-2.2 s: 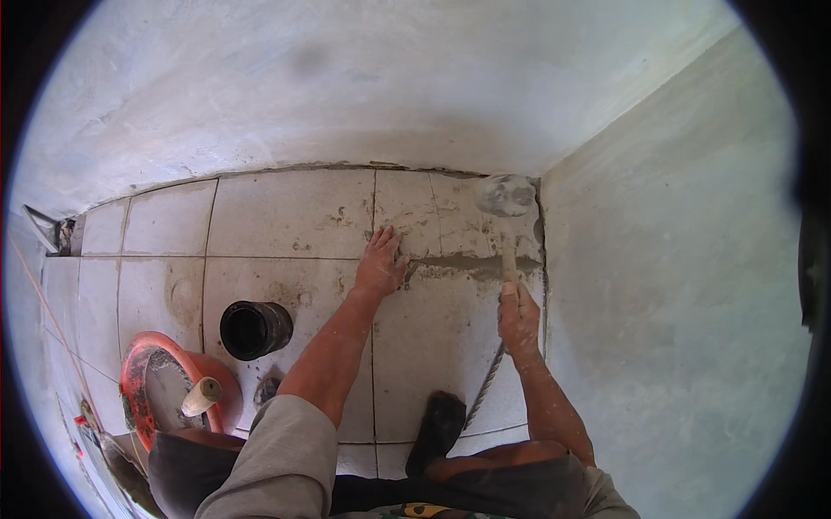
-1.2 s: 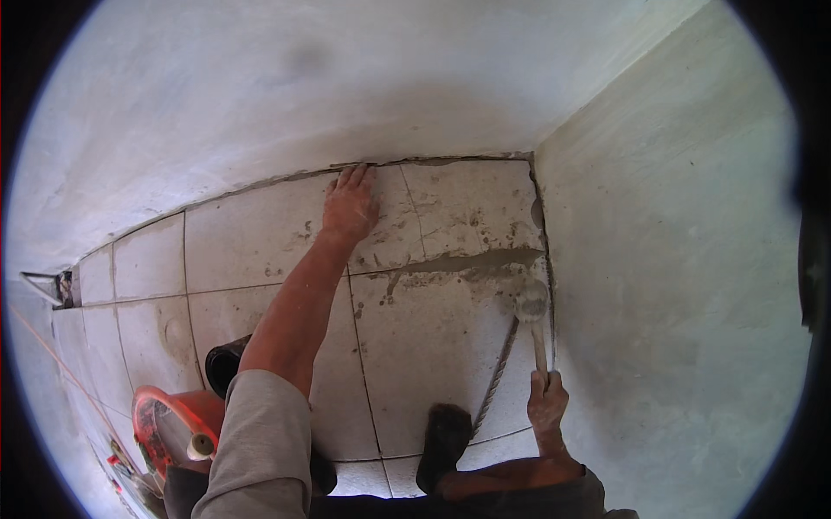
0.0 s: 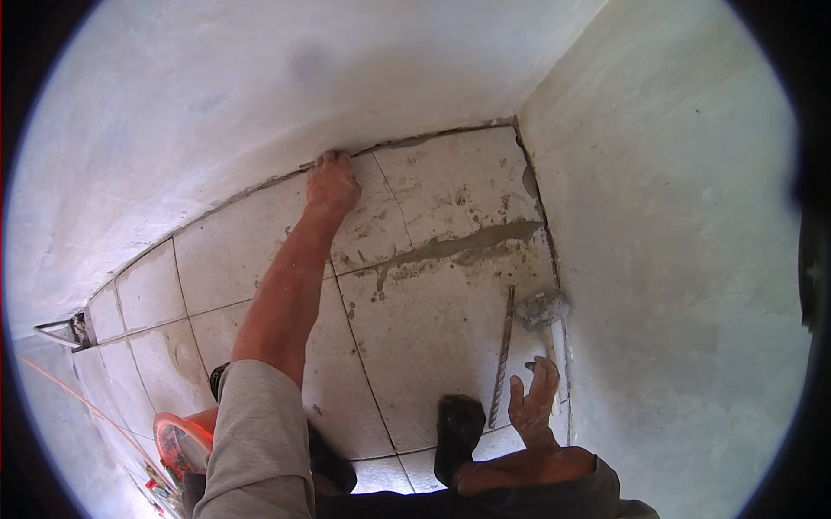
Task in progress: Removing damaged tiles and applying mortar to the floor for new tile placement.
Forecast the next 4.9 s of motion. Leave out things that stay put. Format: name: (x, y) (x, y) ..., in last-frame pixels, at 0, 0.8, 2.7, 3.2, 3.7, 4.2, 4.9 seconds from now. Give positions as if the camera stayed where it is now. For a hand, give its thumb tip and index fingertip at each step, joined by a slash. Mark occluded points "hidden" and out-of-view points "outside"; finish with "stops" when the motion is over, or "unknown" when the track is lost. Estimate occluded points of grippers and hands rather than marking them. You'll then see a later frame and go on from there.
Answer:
wooden-handled trowel: hidden hidden (246, 463) (326, 425) (348, 456) (239, 456) (359, 445)
orange plastic bucket: (186, 444) (186, 444) (240, 451) (224, 474) (232, 458) (230, 453) (198, 468)
left hand: (348, 178)/(343, 159) (350, 177)/(346, 160) (262, 498)/(275, 488) (229, 512)/(245, 505) (245, 512)/(252, 510) outside/(277, 518) (244, 518)/(255, 510)
right hand: (516, 377)/(534, 363) (516, 381)/(521, 373) (247, 456)/(253, 430) (334, 402)/(350, 391) (391, 482)/(408, 464) (292, 475)/(266, 456) (441, 504)/(459, 476)

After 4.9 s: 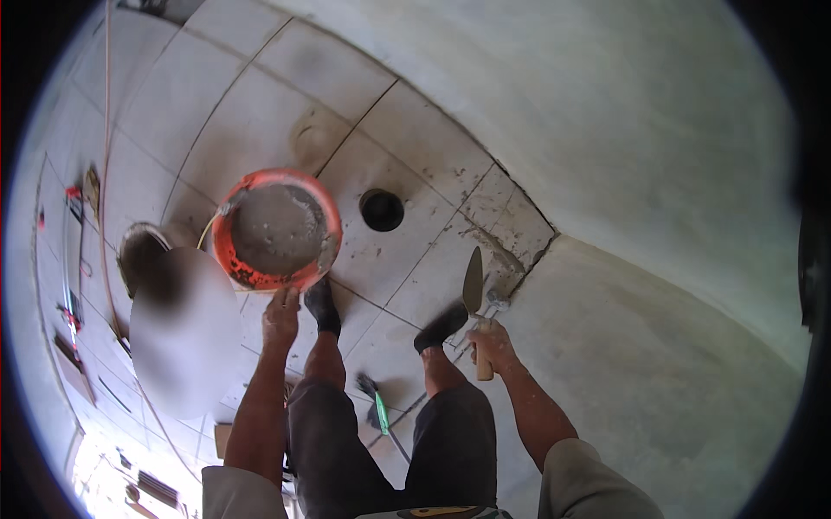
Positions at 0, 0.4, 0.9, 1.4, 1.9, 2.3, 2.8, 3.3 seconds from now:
wooden-handled trowel: (474, 293) (485, 248) (498, 251) (498, 249) (467, 255) (455, 249) (489, 242) (488, 243)
orange plastic bucket: (277, 230) (302, 217) stops
large oblong tile piece: (487, 197) (487, 197) (487, 197) (487, 197) (487, 197) (487, 197) (511, 203) (511, 187)
left hand: (295, 293)/(296, 291) (447, 236)/(440, 225) (505, 181)/(498, 172) (493, 178)/(494, 168) (497, 179)/(499, 173) (488, 184)/(486, 172) (505, 216)/(514, 199) (524, 184)/(505, 179)
right hand: (469, 336)/(477, 330) (475, 285)/(481, 281) (512, 274)/(519, 262) (509, 264)/(518, 263) (465, 282)/(468, 280) (440, 273)/(446, 273) (468, 270)/(477, 271) (468, 273)/(476, 271)

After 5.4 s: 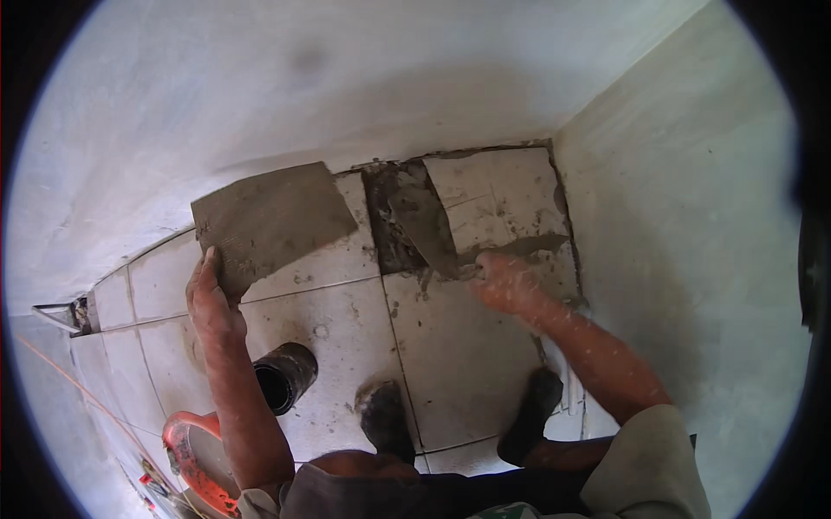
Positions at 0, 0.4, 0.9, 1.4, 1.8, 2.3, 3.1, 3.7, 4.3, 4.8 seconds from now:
wooden-handled trowel: (435, 247) (505, 295) (507, 269) (493, 307) (497, 280) (491, 261) (487, 248) (490, 248) (495, 223) (422, 241)
large oblong tile piece: (273, 223) (283, 245) (294, 245) (319, 218) stops
squarish tile piece: (473, 223) (473, 223) (473, 223) (473, 223) (490, 207) (451, 194) (289, 256) (280, 259) stops
small chipped tile piece: (458, 176) (458, 176) (458, 176) (458, 176) (458, 176) (458, 176) (458, 176) (458, 176) (457, 156) (418, 177)
left hand: (215, 254)/(231, 245) (248, 272)/(253, 270) (268, 265)/(263, 272) (398, 235)/(390, 221) (477, 235)/(464, 210) (428, 192)/(417, 204) (259, 251)/(262, 258) (415, 217)/(411, 187) (445, 169)/(437, 159) (393, 197)/(394, 206)
right hand: (472, 284)/(476, 271) (541, 324)/(545, 315) (556, 285)/(558, 276) (503, 357)/(513, 341) (496, 333)/(512, 324) (494, 301)/(497, 310) (505, 286)/(516, 285) (508, 283)/(519, 281) (515, 266)/(529, 265) (448, 269)/(456, 281)

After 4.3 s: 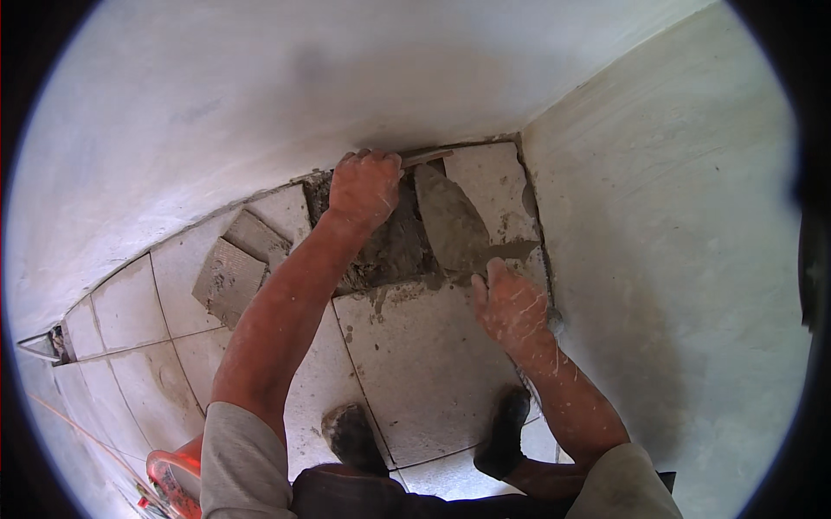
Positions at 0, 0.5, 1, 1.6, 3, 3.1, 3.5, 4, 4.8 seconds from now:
wooden-handled trowel: (458, 236) (374, 264) (429, 247) (437, 271) (423, 293) (440, 285) (447, 274) (380, 268) (451, 246)
small chipped tile piece: (413, 160) (365, 195) (235, 241) (247, 246) (232, 258) stops
angular tile piece: (487, 167) (487, 167) (487, 167) (487, 167) (514, 155) (521, 158) (440, 170) (341, 223) (368, 254)
left hand: (399, 176)/(391, 165) (338, 217)/(341, 225) (214, 257)/(224, 253) (246, 234)/(234, 223) (486, 169)/(500, 147) (492, 164)/(503, 155) (421, 152)/(399, 153) (335, 224)/(334, 241) (325, 239)/(316, 241)
right hand: (481, 284)/(497, 283) (404, 295)/(415, 306) (456, 284)/(467, 297) (420, 300)/(421, 313) (431, 346)/(435, 350) (441, 346)/(444, 342) (450, 334)/(457, 332) (408, 316)/(416, 333) (463, 283)/(464, 293)

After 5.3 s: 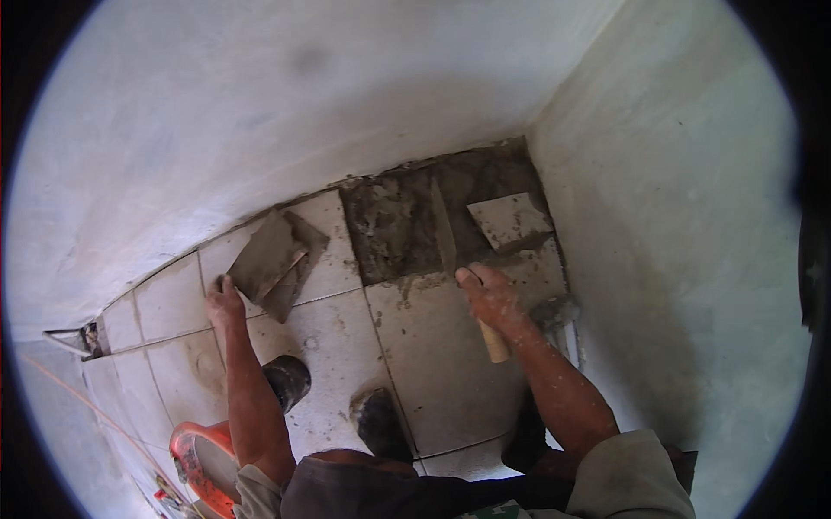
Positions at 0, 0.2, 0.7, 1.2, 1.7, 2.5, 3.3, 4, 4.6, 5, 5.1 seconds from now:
wooden-handled trowel: (445, 240) (480, 237) (550, 229) (552, 228) (436, 244) (530, 209) (509, 236) (439, 251) (481, 259) (414, 248) (255, 313)
angular tile piece: (266, 256) (301, 244) stops
mortar-spattered tile piece: (509, 221) (509, 221) (517, 224) (514, 213) (409, 222) (287, 243) (268, 253) stops
left hand: (237, 270)/(234, 271) (302, 229)/(288, 217) (507, 257)/(507, 210) (510, 246)/(494, 200) (388, 193)/(427, 215) (302, 275)/(269, 248) (416, 241)/(377, 213) (439, 218)/(396, 188) (478, 189)/(421, 162) (394, 166)/(270, 154) (215, 238)/(142, 233)
right hand: (466, 279)/(471, 283) (488, 272)/(493, 280) (553, 264)/(549, 284) (551, 265)/(546, 283) (469, 289)/(480, 292) (536, 246)/(555, 247) (507, 270)/(517, 266) (420, 280)/(438, 271) (467, 294)/(477, 277) (392, 358)/(447, 300) (285, 438)/(331, 373)

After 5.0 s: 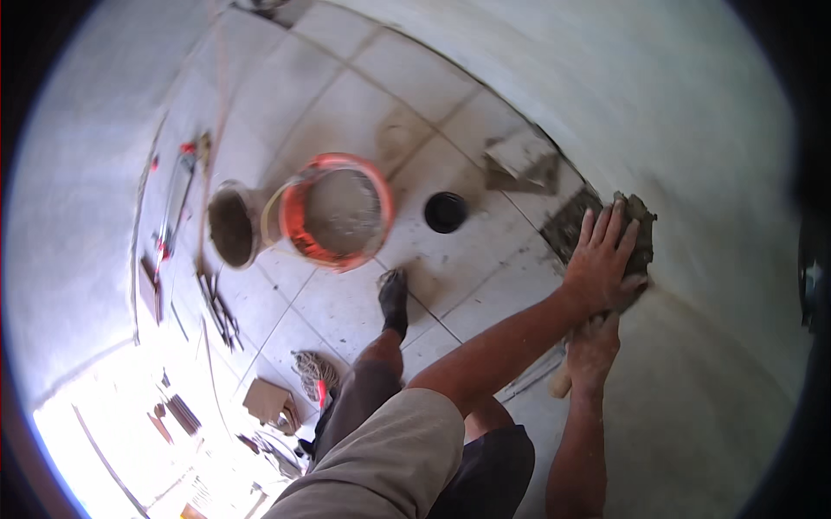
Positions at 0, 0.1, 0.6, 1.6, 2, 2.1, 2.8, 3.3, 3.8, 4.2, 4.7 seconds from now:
wooden-handled trowel: (610, 292) (586, 265) (246, 236) (230, 224) (481, 234) (573, 296) (611, 315) (585, 278) (600, 268) (615, 299) (568, 249)
left hand: (636, 281)/(627, 220) (616, 259)/(592, 188) (223, 229)/(207, 218) (259, 255)/(261, 254) (302, 203)/(302, 187) (413, 220)/(413, 198) (566, 241)/(571, 219) (577, 236)/(572, 211) (575, 228)/(570, 202) (582, 225)/(579, 200) (590, 233)/(586, 201)
right hand: (575, 306)/(592, 307) (548, 300)/(572, 297) (246, 290)/(244, 269) (254, 258)/(258, 247) (457, 316)/(474, 305) (525, 327)/(542, 323) (590, 319)/(596, 322) (555, 294)/(559, 293) (570, 290)/(581, 292) (576, 301)/(581, 301) (549, 261)/(557, 261)

